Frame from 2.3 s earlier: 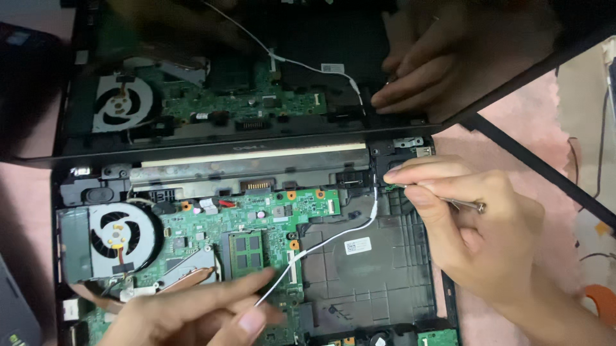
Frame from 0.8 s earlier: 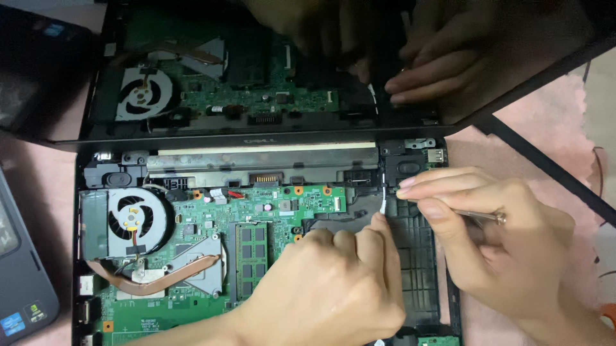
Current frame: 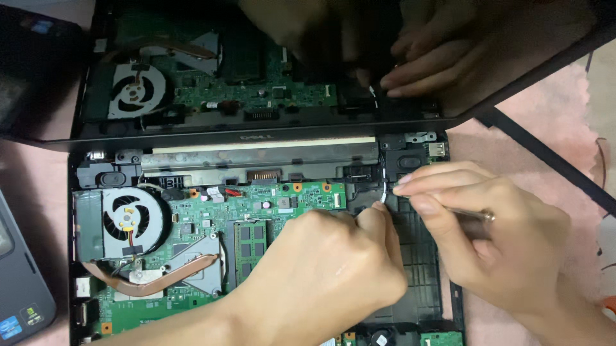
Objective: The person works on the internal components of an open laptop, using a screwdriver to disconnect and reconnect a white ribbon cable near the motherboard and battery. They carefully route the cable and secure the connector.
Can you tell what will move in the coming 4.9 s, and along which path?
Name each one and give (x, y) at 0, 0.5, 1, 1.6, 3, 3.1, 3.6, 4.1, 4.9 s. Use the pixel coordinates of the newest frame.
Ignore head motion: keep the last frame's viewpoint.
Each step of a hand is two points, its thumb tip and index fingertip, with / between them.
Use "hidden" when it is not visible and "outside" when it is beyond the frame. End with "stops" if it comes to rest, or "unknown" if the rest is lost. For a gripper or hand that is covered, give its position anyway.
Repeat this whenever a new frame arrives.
small silver screwdriver: (450, 209) (454, 214) (448, 205) (439, 209) (444, 213) (443, 213) (443, 220) (446, 218) (442, 203)
left hand: (356, 244)/(364, 250) (355, 247)/(366, 257) (349, 246)/(358, 262) (339, 243)/(353, 255) (343, 244)/(357, 260) (343, 244)/(358, 259) (346, 246)/(366, 250) (350, 251)/(368, 199) (399, 274)/(383, 199)
right hand: (421, 191)/(432, 202) (421, 195)/(415, 204) (417, 190)/(427, 200) (409, 192)/(421, 202) (415, 191)/(428, 201) (416, 192)/(429, 205) (409, 195)/(405, 210) (408, 192)/(400, 207) (414, 186)/(427, 195)

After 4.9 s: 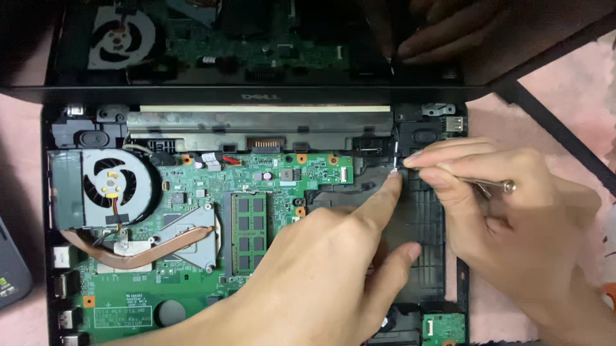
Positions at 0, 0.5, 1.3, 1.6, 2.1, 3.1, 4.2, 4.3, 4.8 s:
small silver screwdriver: (464, 179) (481, 174) (465, 188) (458, 191) (460, 184) (469, 180) (472, 177) stops
thin white and black cable: (395, 169) (399, 166) (367, 189) (376, 187) (379, 184) (380, 176) (385, 178) (394, 181) (389, 182)
left hand: (410, 253)/(394, 175) (425, 269)/(398, 171) (355, 197)/(352, 204) (353, 190)/(345, 205) (316, 189)/(346, 198) (328, 185)/(350, 188) (366, 182)/(366, 183) (354, 179)/(368, 180) (375, 203)/(360, 187)
right hand: (433, 160)/(447, 170) (453, 155)/(460, 171) (427, 179)/(437, 183) (424, 180)/(433, 191) (432, 179)/(438, 189) (440, 176)/(438, 184) (443, 175)/(454, 182) stops

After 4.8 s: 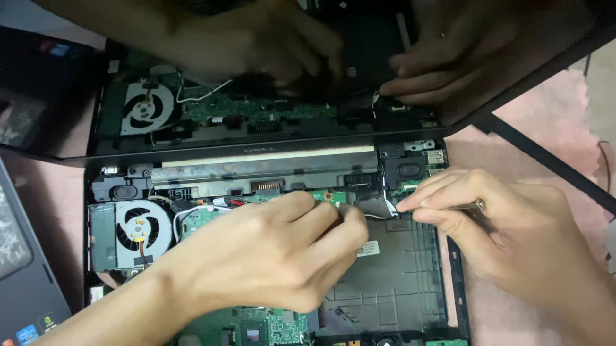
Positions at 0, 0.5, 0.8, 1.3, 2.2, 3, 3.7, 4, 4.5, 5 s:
small silver screwdriver: (450, 208) (449, 209) (448, 210) (447, 213) (446, 216) (448, 222) (460, 228) (462, 224) (407, 243) (399, 226)
thin white and black cable: (369, 215) (362, 218) (354, 217) (312, 221) (324, 232) (338, 226) (337, 227) (339, 225) (341, 223) (344, 222)
left hand: (357, 235)/(344, 221) (327, 230)/(345, 217) (341, 221)/(334, 221) (266, 237)/(274, 229) (312, 242)/(313, 245) (287, 255)/(277, 269) (284, 254)/(276, 267) (286, 247)/(274, 264) (282, 248)/(291, 252) (280, 245)/(287, 252)
right hand: (424, 206)/(430, 213) (421, 209)/(425, 212) (421, 210)/(421, 210) (422, 210)/(423, 218) (417, 207)/(426, 220) (418, 216)/(420, 227) (425, 216)/(421, 228) (434, 220)/(432, 217) (381, 225)/(372, 220) (372, 224)/(366, 231)

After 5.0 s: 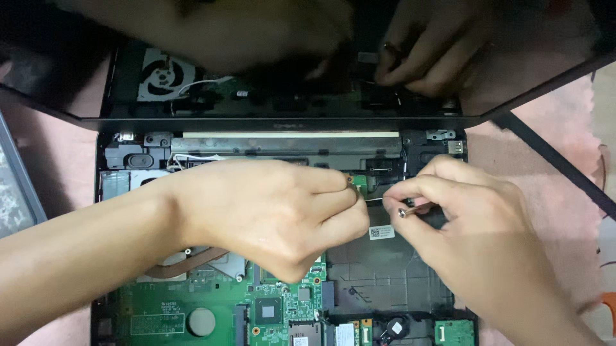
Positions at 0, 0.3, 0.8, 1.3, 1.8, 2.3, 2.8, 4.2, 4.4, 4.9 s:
small silver screwdriver: (421, 207) (421, 207) (415, 206) (410, 207) (411, 210) (402, 232) (412, 265) (396, 267) (383, 258) (374, 238)
thin white and black cable: (370, 200) (371, 201) (365, 197) (365, 198) (353, 203) (358, 202) (353, 203) (317, 205) (318, 208) (322, 203)
left hand: (308, 218)/(313, 225) (313, 217)/(308, 223) (305, 208)/(283, 244) (340, 204)/(315, 215) (313, 236)/(312, 255) (303, 219)/(288, 246) (288, 243)/(267, 270) (274, 251)/(284, 225) (268, 249)/(287, 220) (246, 239)/(282, 216)
right hand: (393, 205)/(387, 211) (393, 205)/(385, 209) (393, 206)/(381, 205) (402, 212)/(391, 209) (399, 210)/(384, 205) (400, 211)/(402, 219) (424, 237)/(387, 201) (389, 227)/(366, 216) (366, 214)/(354, 208) (358, 205)/(359, 197)

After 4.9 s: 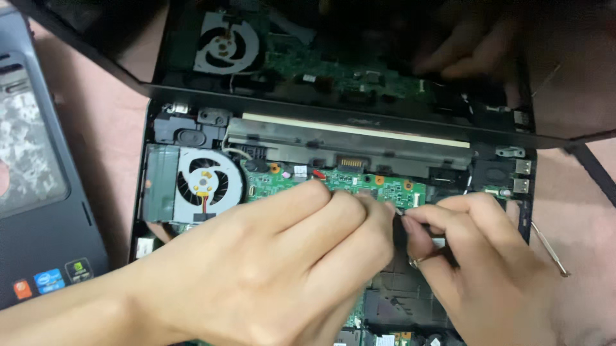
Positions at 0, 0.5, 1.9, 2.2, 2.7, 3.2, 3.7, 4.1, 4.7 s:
small silver screwdriver: (434, 253) (430, 256) (414, 285) (416, 278) (536, 292) (553, 234) (491, 219) (485, 211) (507, 214)
thin white and black cable: (399, 212) (384, 199) (372, 213) (399, 207) (406, 207) stops
left hand: (357, 253)/(377, 227) (350, 207)/(335, 227) (347, 267)/(310, 296) (352, 242)/(370, 217) (373, 237)/(372, 224) (382, 239)/(363, 237) (384, 244)/(384, 217) (379, 247)/(371, 216) (385, 240)/(372, 210)
right hand: (419, 216)/(421, 208) (422, 220)/(411, 212) (417, 259)/(391, 211) (414, 250)/(394, 212) (507, 258)/(470, 228) (528, 218)/(488, 207) (466, 210)/(439, 215) (468, 200)/(442, 215) (485, 198)/(450, 219)

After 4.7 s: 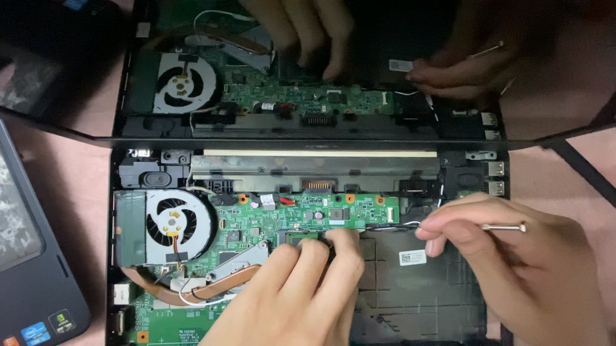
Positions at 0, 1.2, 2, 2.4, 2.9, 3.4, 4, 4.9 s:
small silver screwdriver: (474, 227) (460, 198) (462, 241) (453, 241) (458, 233) (495, 231) (474, 229) (476, 211)
left hand: (353, 266)/(340, 235) (357, 264)/(342, 236) (350, 253)/(353, 234) (355, 256)/(350, 249) (363, 259)/(348, 264) (361, 265)/(348, 250) (355, 264)/(350, 236) (356, 265)/(352, 236)
right hand: (449, 213)/(421, 235) (444, 197)/(428, 234) (434, 235)/(412, 243) (426, 233)/(403, 242) (434, 225)/(411, 238) (469, 224)/(434, 231) (450, 221)/(424, 233) (455, 203)/(443, 254)

